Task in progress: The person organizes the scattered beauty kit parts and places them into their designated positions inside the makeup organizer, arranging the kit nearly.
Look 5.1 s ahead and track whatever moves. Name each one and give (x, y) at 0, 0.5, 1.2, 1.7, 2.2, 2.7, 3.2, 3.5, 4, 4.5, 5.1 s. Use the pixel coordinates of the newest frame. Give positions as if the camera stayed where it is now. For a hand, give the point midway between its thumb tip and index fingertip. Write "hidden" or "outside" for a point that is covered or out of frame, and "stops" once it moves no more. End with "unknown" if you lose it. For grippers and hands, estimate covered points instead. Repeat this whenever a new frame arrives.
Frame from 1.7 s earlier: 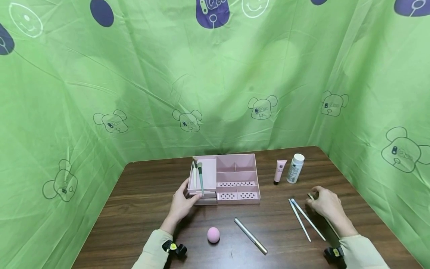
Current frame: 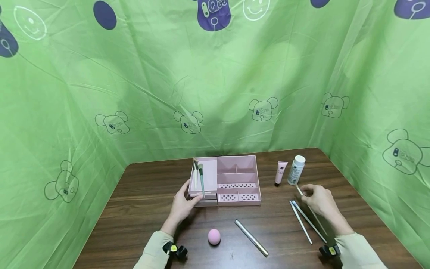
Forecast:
slim beige makeup brush: (312, 210) (298, 204) (272, 194) (256, 187) (246, 183) (239, 181) (231, 178) (227, 176) (223, 175) (219, 174) (214, 172)
right hand: (303, 196) (288, 190) (263, 179) (247, 173) (235, 169) (230, 167) (223, 164) (219, 164) (216, 161) (212, 160) (210, 158)

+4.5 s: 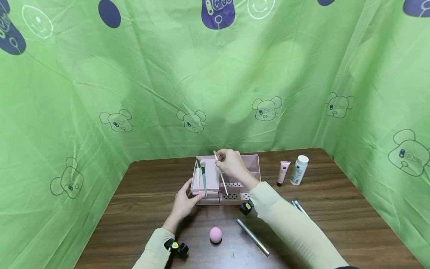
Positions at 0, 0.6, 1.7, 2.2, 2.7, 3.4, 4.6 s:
right hand: (215, 159) (213, 156) (213, 157) (215, 157) (217, 159) (221, 159) (238, 165)

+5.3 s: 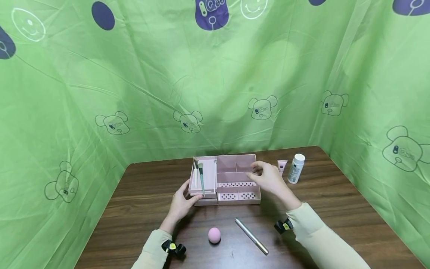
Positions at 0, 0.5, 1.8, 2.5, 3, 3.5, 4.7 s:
right hand: (248, 172) (257, 175) (278, 184) (288, 186) (294, 191) (299, 199) (299, 209)

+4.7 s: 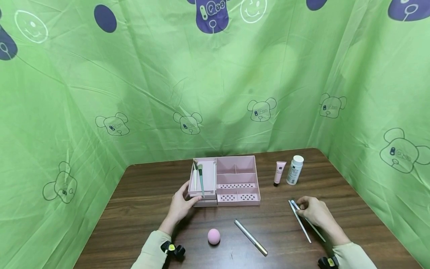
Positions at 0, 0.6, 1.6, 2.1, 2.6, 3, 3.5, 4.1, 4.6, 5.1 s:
white makeup brush with pale tip: (308, 220) (307, 222) (297, 210) (284, 202) (272, 196) (265, 192) (256, 188) (248, 183) (243, 181) (238, 179)
right hand: (298, 210) (300, 211) (289, 199) (276, 191) (265, 185) (257, 181) (249, 177) (241, 172) (236, 171) (232, 169)

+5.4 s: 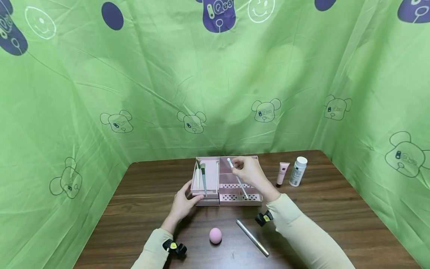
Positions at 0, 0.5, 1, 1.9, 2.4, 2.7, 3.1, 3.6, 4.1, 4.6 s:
white makeup brush with pale tip: (238, 178) (232, 177) (227, 175) (218, 174) (210, 178) stops
right hand: (231, 167) (224, 165) (220, 164) (212, 163) (213, 162) (214, 162) (217, 162) (223, 164) (229, 167) (235, 169)

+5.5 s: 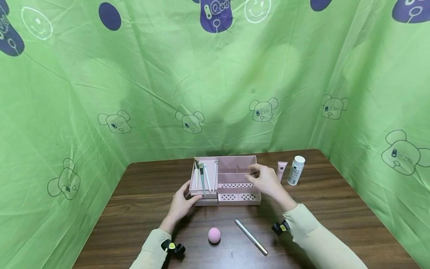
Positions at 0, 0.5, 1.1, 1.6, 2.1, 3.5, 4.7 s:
right hand: (246, 173) (251, 175) (255, 179) (260, 182) (266, 185) (287, 194) (284, 202)

